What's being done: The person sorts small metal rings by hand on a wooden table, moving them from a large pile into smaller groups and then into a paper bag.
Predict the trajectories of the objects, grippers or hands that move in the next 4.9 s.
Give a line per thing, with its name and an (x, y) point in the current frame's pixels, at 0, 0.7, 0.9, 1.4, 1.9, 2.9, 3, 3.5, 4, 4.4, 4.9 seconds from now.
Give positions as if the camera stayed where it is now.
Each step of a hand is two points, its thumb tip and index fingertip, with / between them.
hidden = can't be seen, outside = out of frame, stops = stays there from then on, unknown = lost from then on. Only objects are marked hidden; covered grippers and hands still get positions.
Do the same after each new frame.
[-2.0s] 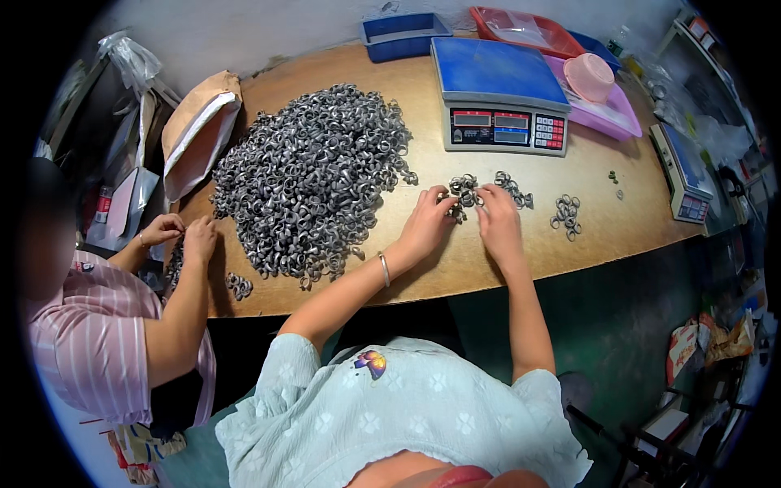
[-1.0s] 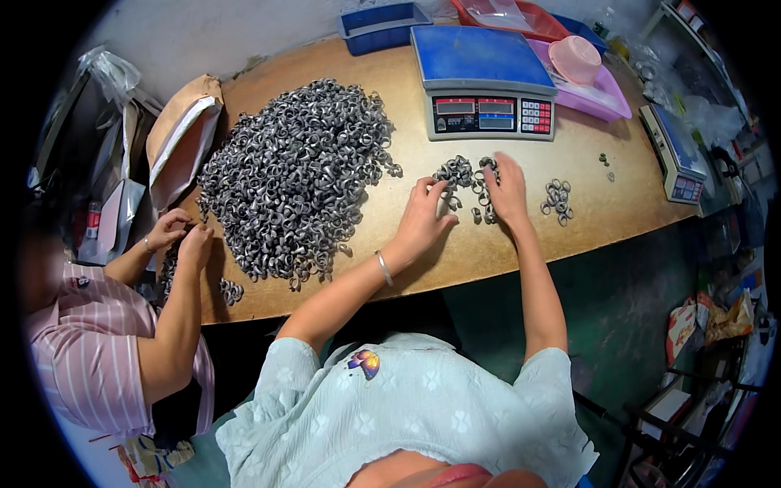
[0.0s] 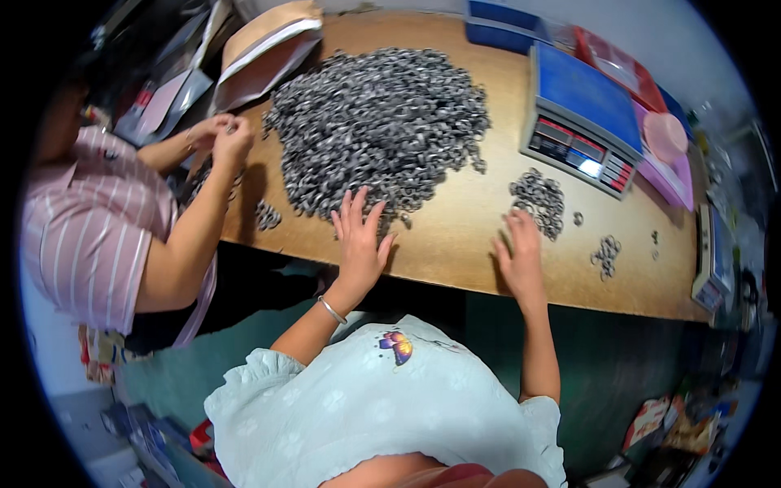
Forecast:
thin metal ring: hidden hidden hidden hidden hidden (498, 240) (496, 240) (518, 258) (580, 259) hidden hidden
small bunch of metal rings: hidden (452, 222) (453, 231) (466, 229) (463, 229) hidden hidden hidden hidden hidden hidden
left hand: (389, 235)/(382, 205) (399, 247)/(398, 223) (403, 250)/(398, 231) (411, 257)/(411, 239) (438, 243)/(444, 222) (436, 246)/(444, 228) (442, 245)/(452, 227) (470, 255)/(481, 225) (471, 247)/(478, 233) (508, 228)/(516, 201) (390, 233)/(392, 208)
right hand: (494, 240)/(506, 215) (449, 229)/(453, 213) (461, 230)/(468, 218) (487, 224)/(492, 225) (480, 245)/(486, 221) (510, 237)/(525, 222) (491, 246)/(501, 232) (512, 265)/(517, 252) (573, 261)/(584, 255) (563, 228)/(579, 215) (415, 220)/(408, 194)

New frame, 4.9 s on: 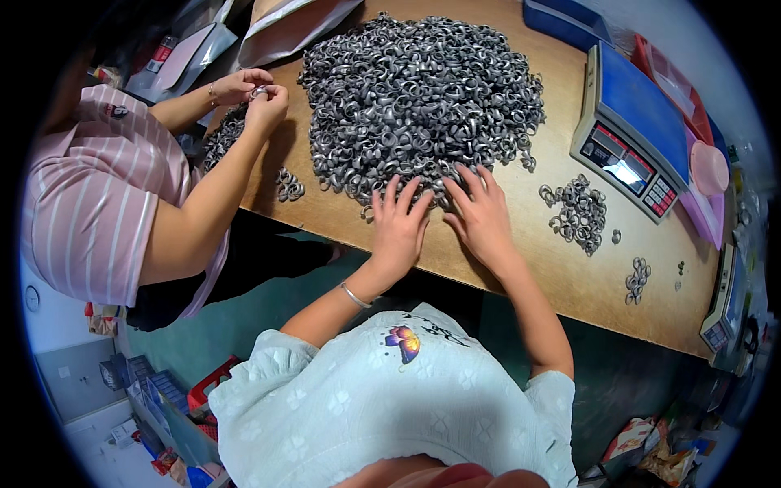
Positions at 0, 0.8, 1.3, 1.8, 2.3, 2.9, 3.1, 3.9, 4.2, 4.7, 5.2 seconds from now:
thin metal ring: hidden hidden hidden hidden (522, 248) (532, 252) (534, 256) (543, 267) (635, 281) hidden hidden
small bunch of metal rings: hidden (471, 221) (477, 221) (504, 223) (508, 245) (521, 250) (524, 254) (517, 239) (500, 235) (510, 228) (509, 203)
left hand: (422, 219)/(429, 194) (426, 220)/(435, 206) (468, 232)/(483, 217) (501, 240)/(512, 222) (499, 252)/(515, 228) (515, 259)/(527, 246) (522, 259)/(527, 249) (511, 231)/(521, 235) (495, 226)/(493, 226) (499, 245)/(520, 223) (502, 214)/(512, 192)
right hand: (451, 210)/(449, 181) (531, 200)/(525, 199) (542, 238)/(541, 232) (527, 250)/(533, 233) (526, 258)/(531, 246) (526, 259)/(529, 253) (539, 254)/(539, 244) (546, 262)/(543, 255) (628, 278)/(632, 278) (538, 224)/(543, 202) (524, 232)/(533, 213)

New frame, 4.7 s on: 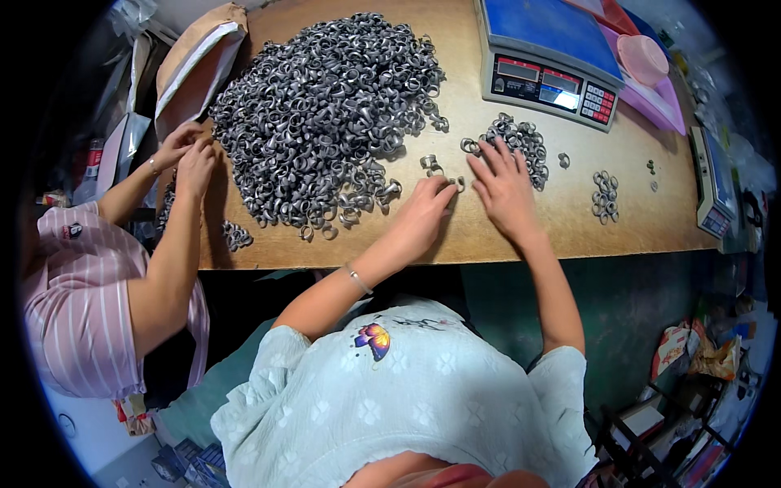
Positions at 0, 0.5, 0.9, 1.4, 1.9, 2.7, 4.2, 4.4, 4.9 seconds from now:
small cluster of thin metal rings: (604, 196) (604, 196) (604, 196) (604, 196) (604, 196) (636, 188) (623, 189) stops
small bunch of metal rings: (449, 195) (440, 171) (444, 174) hidden hidden hidden hidden hidden hidden
interlocked metal rings: hidden hidden hidden hidden hidden hidden (485, 183) (481, 189) (464, 204)
left hand: (446, 216)/(457, 187) (438, 184)/(439, 159) (443, 183)/(442, 163) (471, 189)/(469, 151) (486, 181)/(489, 141) (517, 196)/(514, 151) (412, 186)/(419, 165) (435, 192)/(442, 167) (449, 197)/(460, 196)
right hand: (477, 180)/(473, 157) (466, 193)/(466, 172) (463, 181)/(463, 165) (533, 183)/(558, 155) (555, 169)/(559, 155) (621, 164)/(628, 157) (484, 192)/(481, 175) (481, 196)/(478, 179) (474, 207)/(466, 196)

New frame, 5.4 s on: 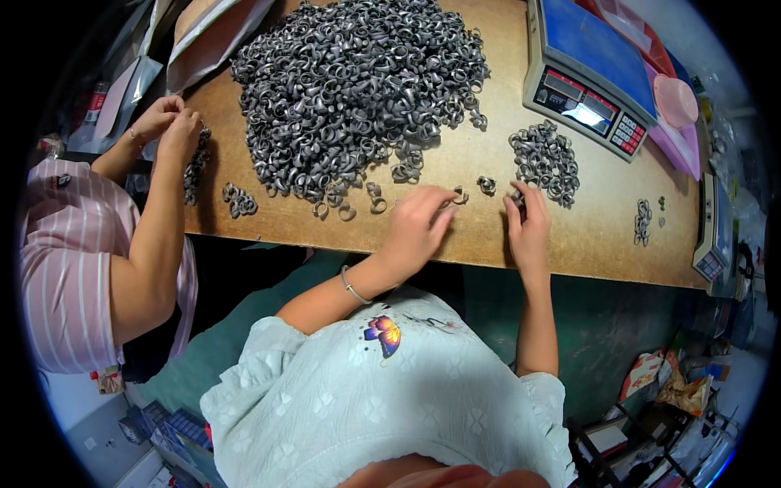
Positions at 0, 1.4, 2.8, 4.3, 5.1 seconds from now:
left hand: (452, 211)/(452, 192) (431, 183)/(441, 157) (401, 199)/(415, 188) (537, 185)/(547, 150) (349, 224)/(340, 200)
right hand: (504, 200)/(512, 182) (493, 189)/(495, 165) (440, 218)/(444, 201) (540, 186)/(542, 161) (404, 209)/(400, 197)

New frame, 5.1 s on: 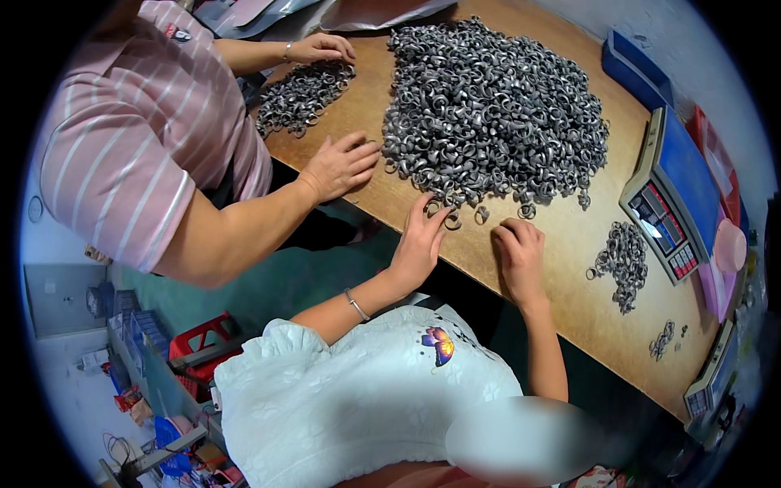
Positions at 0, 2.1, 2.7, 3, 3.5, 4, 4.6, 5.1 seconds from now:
small bunch of metal rings: hidden (555, 222) (569, 243) (570, 239) (577, 250) stops
interlocked metal rings: hidden hidden (524, 217) (524, 217) (526, 230) (545, 232) (525, 239) (497, 240)
left hand: (441, 232)/(447, 208) (494, 246)/(511, 228) (487, 235)/(497, 219) (492, 244)/(500, 221) (497, 250)/(501, 230) (512, 245)/(518, 211) (517, 236)/(523, 236) (492, 247)/(499, 235)
right hand: (494, 243)/(497, 231) (536, 242)/(542, 224) (567, 249)/(572, 238) (547, 243)/(556, 221) (537, 231)/(543, 225) (551, 229)/(549, 228) (535, 239)/(525, 246) (530, 253)/(529, 256)

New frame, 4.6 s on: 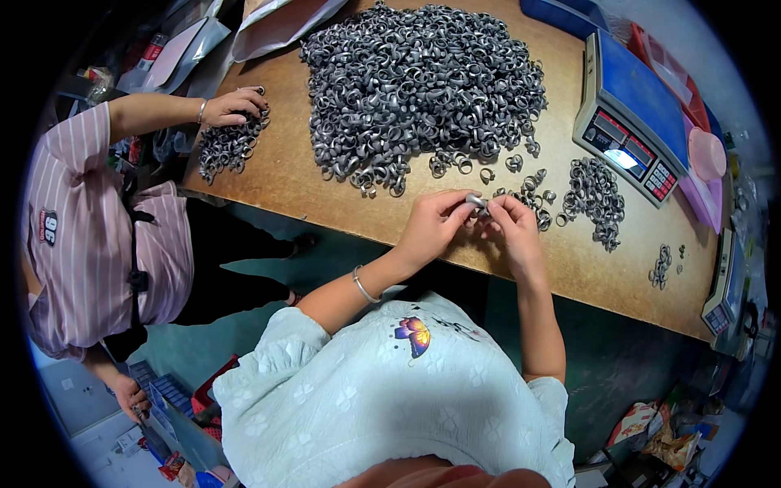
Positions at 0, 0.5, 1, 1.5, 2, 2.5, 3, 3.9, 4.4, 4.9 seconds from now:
interlocked metal rings: (477, 205) (450, 214) (456, 210) (461, 216) (452, 207) (470, 225) (491, 205) (491, 205) (491, 205) (500, 217)
left hand: (469, 204)/(476, 202) (447, 222)/(452, 209) (453, 219)/(452, 190) (465, 237)/(462, 195) (462, 222)/(469, 210) (474, 248)/(482, 217) (464, 231)/(471, 214) (470, 248)/(479, 213) (468, 247)/(473, 202) (484, 243)/(495, 192)
right hand: (489, 202)/(481, 212) (488, 217)/(489, 220) (471, 217)/(474, 205) (478, 229)/(470, 209) (549, 196)/(548, 191) (531, 222)/(543, 204) (541, 202)/(538, 191) (551, 228)/(563, 224) (626, 269)/(635, 267) (484, 241)/(518, 197)

